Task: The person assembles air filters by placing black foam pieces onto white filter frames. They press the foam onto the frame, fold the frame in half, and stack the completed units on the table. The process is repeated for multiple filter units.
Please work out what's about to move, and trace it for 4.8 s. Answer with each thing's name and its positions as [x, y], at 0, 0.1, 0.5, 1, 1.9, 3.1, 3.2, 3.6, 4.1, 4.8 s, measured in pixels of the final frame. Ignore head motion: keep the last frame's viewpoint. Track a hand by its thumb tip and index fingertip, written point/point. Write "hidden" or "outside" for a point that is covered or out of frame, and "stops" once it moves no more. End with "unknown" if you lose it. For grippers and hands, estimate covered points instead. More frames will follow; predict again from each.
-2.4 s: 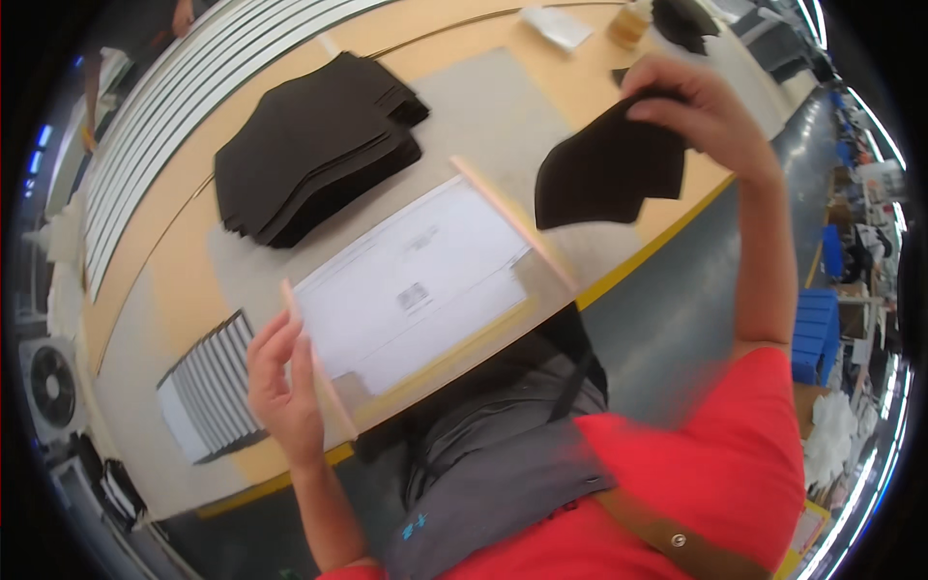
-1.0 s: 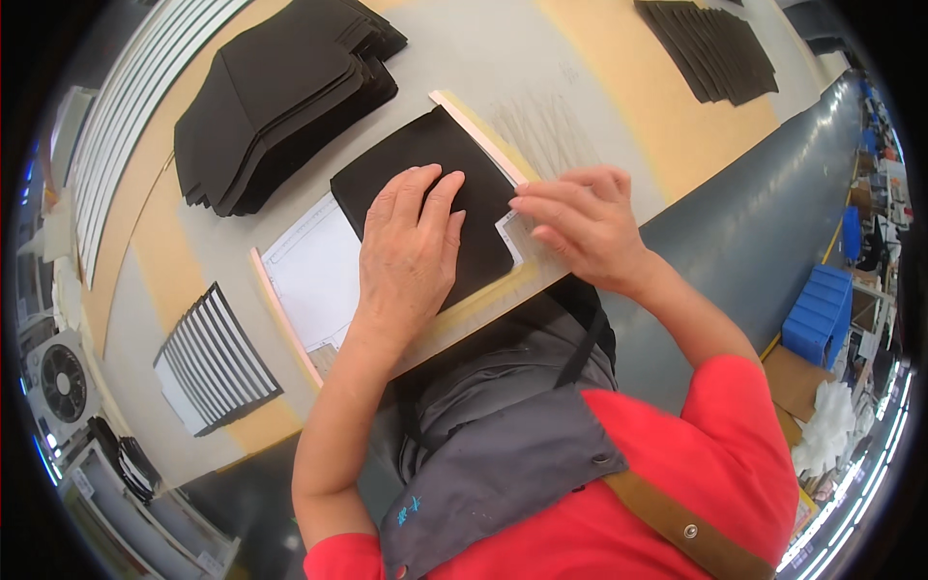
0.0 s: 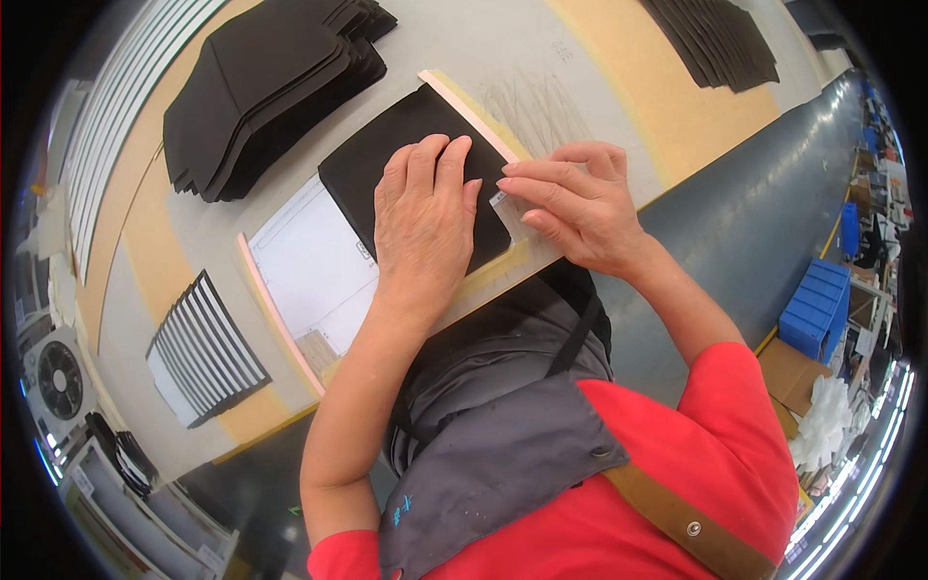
notched black foam piece: [416, 181] [415, 181] [420, 192] [421, 196] [420, 193] [412, 201] [417, 201] [411, 196] stops
notched black foam piece with white backing: [173, 384] [173, 384] [173, 384] [173, 384] [173, 384] [173, 384] [173, 384] [173, 384] [189, 362] [125, 437]
left hand: [469, 185]/[464, 140] [469, 185]/[463, 139] [455, 166]/[449, 118] [457, 166]/[447, 119] [473, 169]/[449, 115] [310, 213]/[284, 182] [286, 254]/[262, 227] [212, 348]/[193, 333] [184, 379]/[173, 383] [124, 455]/[120, 451]
right hand: [521, 215]/[511, 186] [518, 218]/[508, 188] [521, 220]/[508, 192] [525, 221]/[509, 195] [524, 207]/[512, 178] [514, 185]/[505, 172] [532, 177]/[518, 162] [560, 140]/[536, 119] [517, 148]/[491, 128] [466, 185]/[433, 170]

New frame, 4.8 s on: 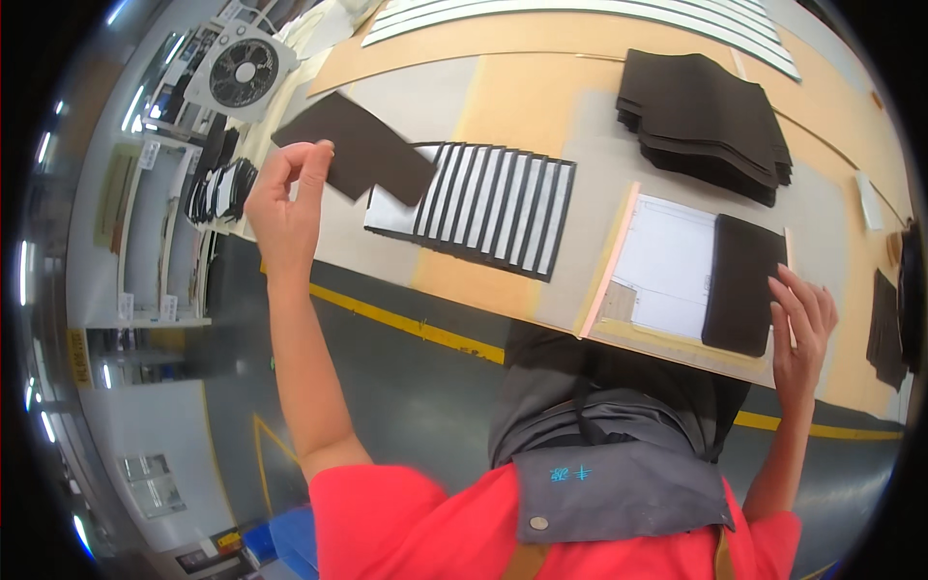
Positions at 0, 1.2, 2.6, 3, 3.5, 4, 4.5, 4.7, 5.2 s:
notched black foam piece with white backing: [358, 146] [658, 300] [651, 245] [666, 252] stops
left hand: [323, 154]/[318, 147] [657, 306]/[671, 278] [630, 248]/[627, 229] [648, 255]/[645, 237] [654, 257]/[648, 240] stops
right hand: [778, 307]/[775, 285] [700, 312]/[711, 311] [718, 357]/[728, 309] stops

